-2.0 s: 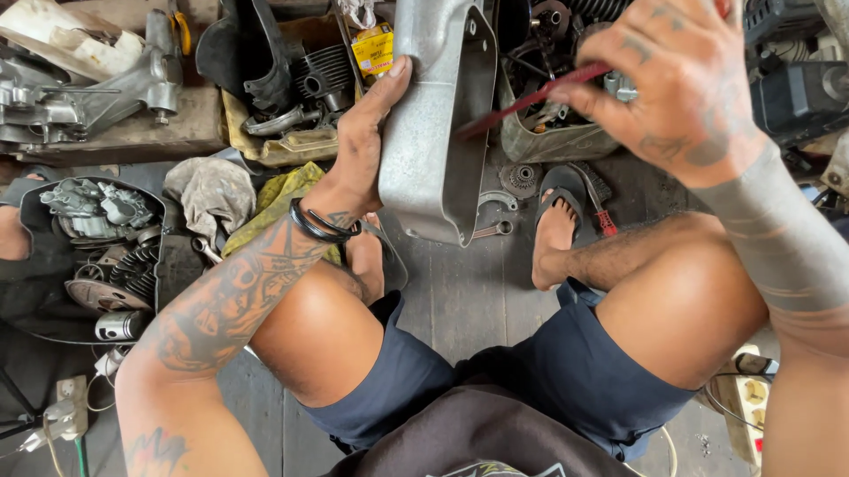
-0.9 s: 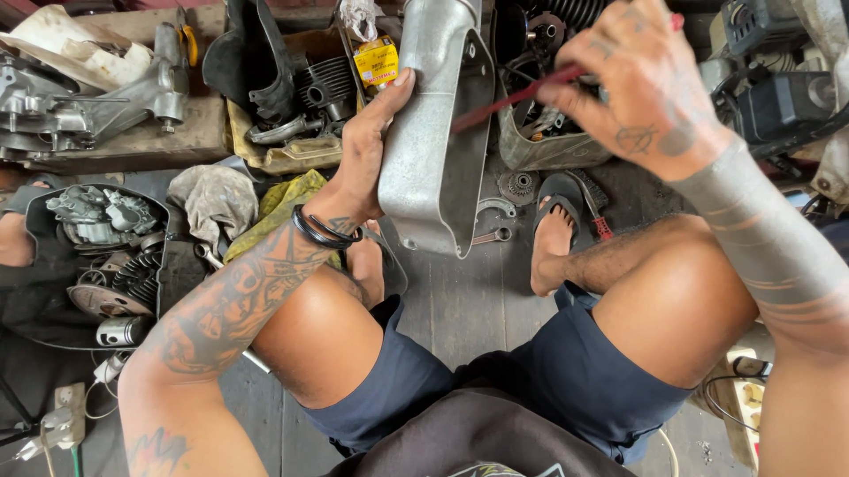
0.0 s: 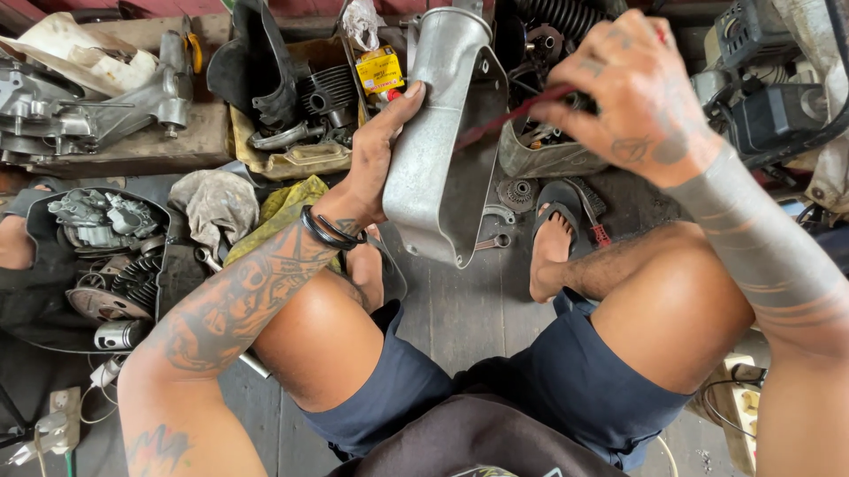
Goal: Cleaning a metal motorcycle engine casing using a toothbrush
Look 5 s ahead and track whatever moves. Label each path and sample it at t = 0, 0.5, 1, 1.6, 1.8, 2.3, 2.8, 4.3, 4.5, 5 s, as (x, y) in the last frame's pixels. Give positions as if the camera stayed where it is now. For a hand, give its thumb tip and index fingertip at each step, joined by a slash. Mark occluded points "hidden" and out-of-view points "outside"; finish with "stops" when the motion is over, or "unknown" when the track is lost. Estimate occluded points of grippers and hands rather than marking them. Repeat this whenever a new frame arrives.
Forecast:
red toothbrush: (554, 93) (548, 108) (546, 96) (543, 103) (543, 121) (540, 121) (525, 153) (556, 113) (538, 165) (561, 108)
left hand: (411, 93)/(443, 102) (405, 114)/(438, 95) (419, 89)/(452, 103) (414, 83)/(448, 96) (430, 94)/(463, 101) (415, 86)/(449, 87) (411, 86)/(445, 84) stops
right hand: (536, 113)/(555, 85) (534, 125)/(551, 98) (521, 115)/(541, 87) (525, 126)/(543, 100) (524, 140)/(541, 112) (521, 144)/(541, 114) (515, 170)/(528, 140) (536, 137)/(556, 119) (528, 176)/(539, 153) (539, 126)/(557, 112)

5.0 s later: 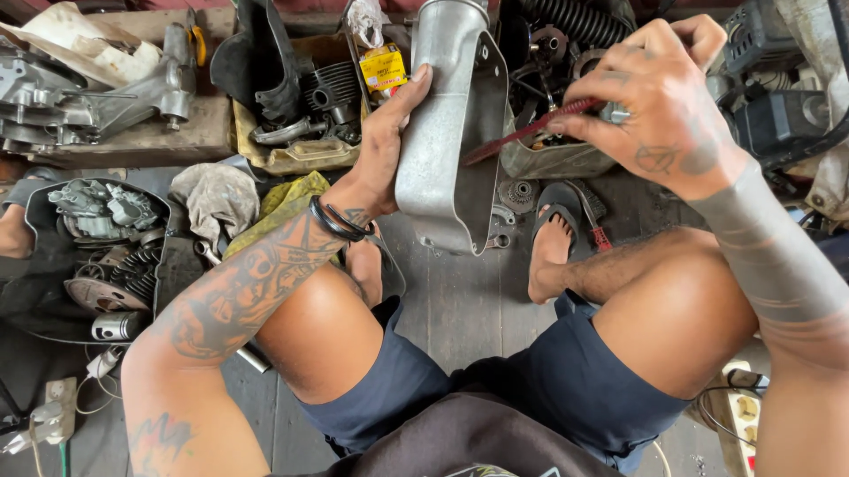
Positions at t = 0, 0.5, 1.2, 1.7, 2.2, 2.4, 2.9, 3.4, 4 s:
red toothbrush: (568, 110) (540, 156) (544, 146) (578, 72) (542, 109) (539, 104) (539, 89) (534, 98) (536, 128)
left hand: (418, 83)/(449, 80) (418, 84)/(452, 86) (417, 86)/(449, 104) (420, 76)/(456, 105) (389, 65)/(438, 65) (391, 68)/(437, 69) (397, 72)/(445, 79) (389, 73)/(441, 79) (390, 75)/(435, 84)
right hand: (545, 128)/(564, 114) (526, 165)/(547, 135) (523, 149)/(551, 126) (558, 77)/(581, 67) (571, 108)/(553, 95) (570, 102)/(549, 81) (578, 102)/(552, 77) (582, 103)/(555, 87) (573, 121)/(548, 109)

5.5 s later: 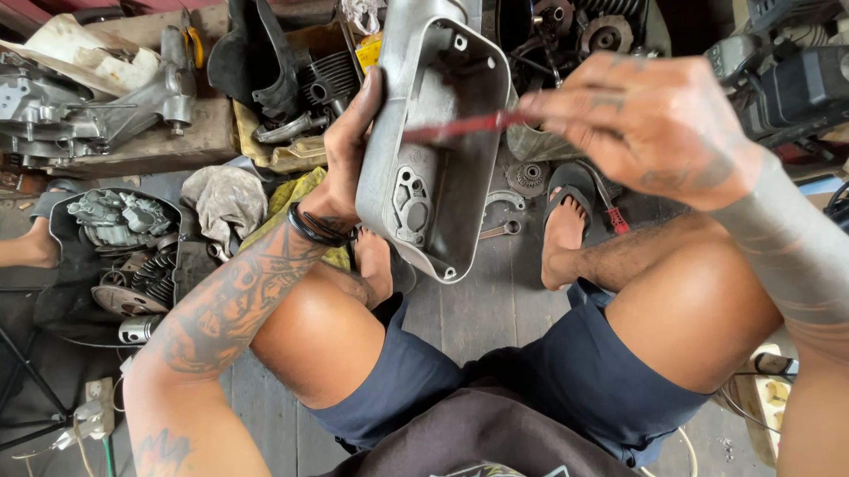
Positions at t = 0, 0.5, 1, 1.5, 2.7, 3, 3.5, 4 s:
silver metal engine casing: (432, 135) (442, 156) (444, 153) (435, 147) (439, 153) (442, 140) (447, 130) (439, 129)
red toothbrush: (515, 117) (540, 107) (500, 161) (517, 125) (507, 136) (540, 90) (523, 81) (517, 98)
left hand: (367, 77)/(444, 100) (386, 88)/(446, 107) (389, 88)/(444, 105) (378, 86)/(433, 98) (400, 82)/(435, 114) (402, 85)/(455, 96) (426, 113)/(453, 105) (450, 121)/(409, 120)
right hand: (562, 108)/(536, 93) (585, 107)/(555, 98) (562, 150)/(522, 145) (566, 131)/(535, 128) (555, 121)/(510, 120) (579, 81)/(560, 67) (577, 77)/(569, 59) (561, 62)/(523, 53)

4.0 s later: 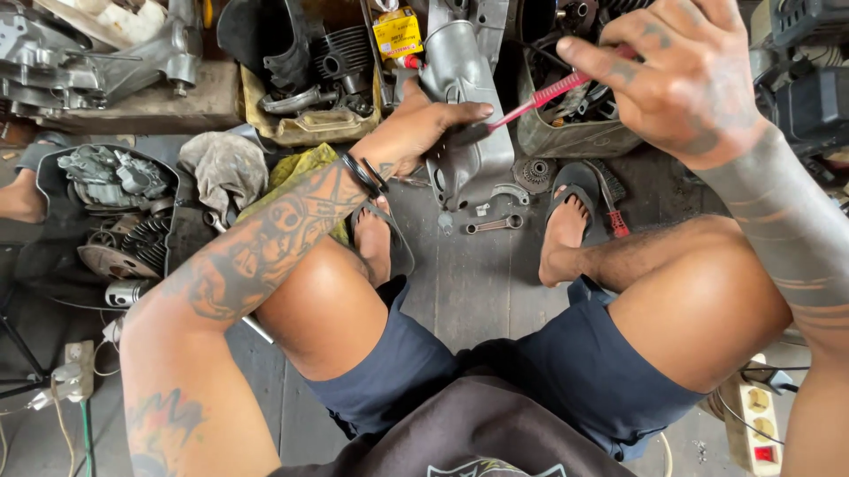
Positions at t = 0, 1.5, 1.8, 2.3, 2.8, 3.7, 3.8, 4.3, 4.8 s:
silver metal engine casing: (467, 113) (444, 99) (461, 122) (486, 162) (581, 288) (477, 132) (470, 112) (479, 142) (470, 151)
red toothbrush: (557, 89) (583, 96) (564, 100) (717, 44) outside (593, 83) (602, 62) (686, 40) (681, 2)
left hand: (481, 106)/(436, 101) (379, 49)/(426, 56) (419, 75)/(446, 90) (439, 200)/(464, 105) (523, 246)/(574, 225) (441, 124)/(457, 97) (422, 75)/(452, 89) (437, 157)/(445, 93) (434, 165)/(447, 95)
right hand: (608, 56)/(571, 41) (624, 88)/(640, 66) (594, 93)/(634, 71) (768, 37)/(756, 45) (767, 105)/(732, 91) (613, 78)/(647, 66) (633, 55)/(672, 62) (724, 32)/(728, 23) outside

